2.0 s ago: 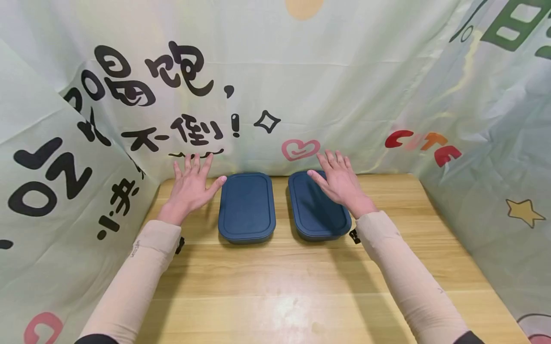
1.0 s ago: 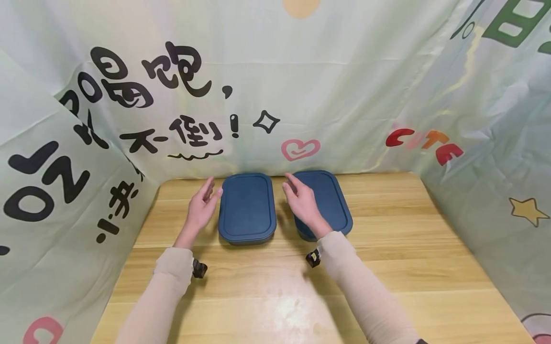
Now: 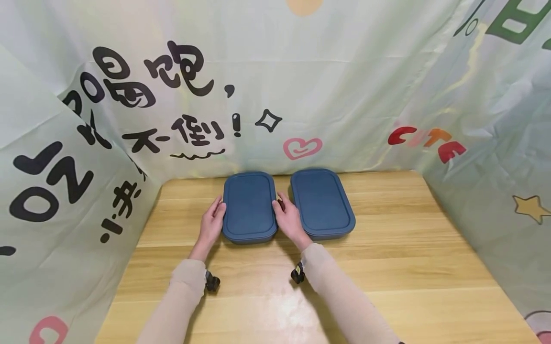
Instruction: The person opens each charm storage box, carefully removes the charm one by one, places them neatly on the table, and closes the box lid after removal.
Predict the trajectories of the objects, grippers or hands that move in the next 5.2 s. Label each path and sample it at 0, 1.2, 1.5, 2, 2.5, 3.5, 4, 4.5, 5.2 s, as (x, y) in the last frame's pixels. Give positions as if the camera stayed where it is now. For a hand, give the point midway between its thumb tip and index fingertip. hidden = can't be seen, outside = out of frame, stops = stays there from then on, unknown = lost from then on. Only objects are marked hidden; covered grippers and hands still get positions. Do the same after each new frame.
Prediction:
blue plastic box lid: (250, 205) (250, 205) (250, 205) (250, 204) (248, 203) (240, 198) (238, 197) (232, 200) (226, 206)
left hand: (226, 200) (225, 199) (225, 199) (225, 198) (225, 198) (223, 199) (219, 190) (238, 176) (240, 175)
right hand: (280, 196) (278, 200) (277, 200) (277, 199) (276, 195) (264, 184) (260, 183) (251, 184) (239, 189)

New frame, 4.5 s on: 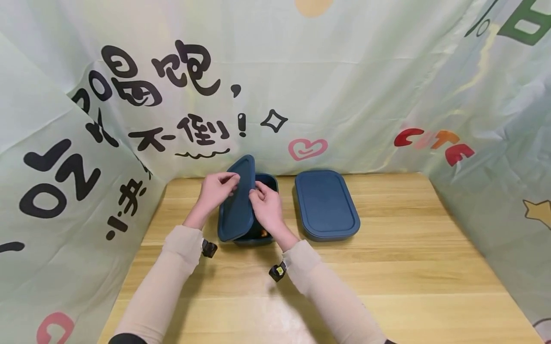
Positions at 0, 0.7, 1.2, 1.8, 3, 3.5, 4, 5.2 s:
blue plastic box lid: (237, 200) (231, 206) (224, 209) (206, 209) (197, 224) (197, 225) (196, 221) (196, 221)
left hand: (242, 176) (245, 175) (229, 177) (196, 185) (184, 210) (188, 218) (197, 219) (195, 203)
right hand: (255, 184) (243, 189) (230, 195) (205, 230) (207, 258) (207, 260) (203, 257) (202, 238)

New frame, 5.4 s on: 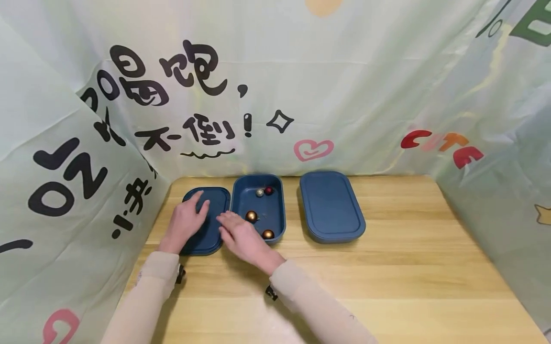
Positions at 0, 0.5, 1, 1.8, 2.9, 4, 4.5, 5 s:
left hand: (208, 197) (240, 193) (262, 191) (307, 202) (313, 210) (312, 209) (314, 205) (325, 202)
right hand: (221, 223) (257, 202) (291, 196) (346, 193) (363, 203) (360, 205) (362, 204) (371, 204)

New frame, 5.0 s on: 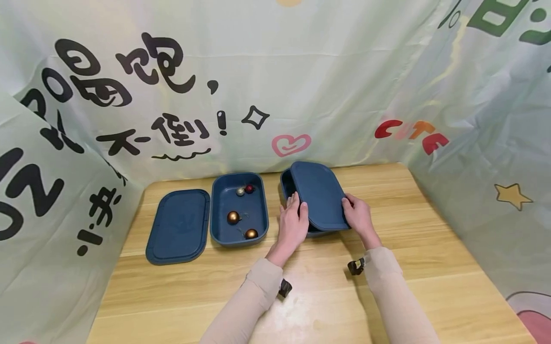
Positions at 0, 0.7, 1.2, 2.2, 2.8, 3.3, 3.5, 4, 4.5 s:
blue plastic box lid: (320, 196) (331, 196) (340, 199) (342, 202) (348, 200) (361, 194) (366, 196) (371, 200) (373, 207)
left hand: (306, 197) (322, 194) (331, 197) (337, 198) (350, 207) (368, 223) (372, 233) (371, 241) (374, 248)
right hand: (350, 195) (356, 200) (351, 187) (328, 182) (339, 177) (363, 169) (372, 169) (392, 183) (394, 193)

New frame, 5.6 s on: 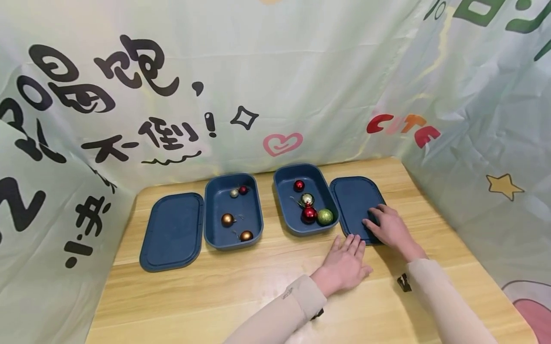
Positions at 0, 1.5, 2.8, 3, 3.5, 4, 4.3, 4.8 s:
left hand: (375, 255) (305, 216) (213, 198) unknown
right hand: (374, 215) (342, 189) (236, 206) (233, 210) (234, 213) (232, 217) stops

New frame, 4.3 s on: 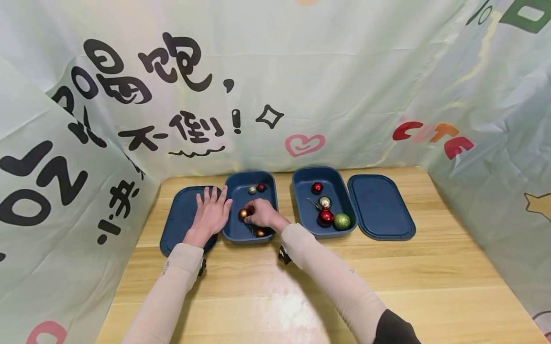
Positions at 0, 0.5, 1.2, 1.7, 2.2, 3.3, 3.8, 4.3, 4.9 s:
copper ball charm: (244, 214) (243, 211) (245, 212) (248, 217) (252, 229) (262, 260) (267, 266) (266, 266) (266, 261)
right hand: (248, 215) (247, 213) (249, 214) (252, 220) (256, 233) (266, 267) (271, 271) (270, 270) (272, 265)

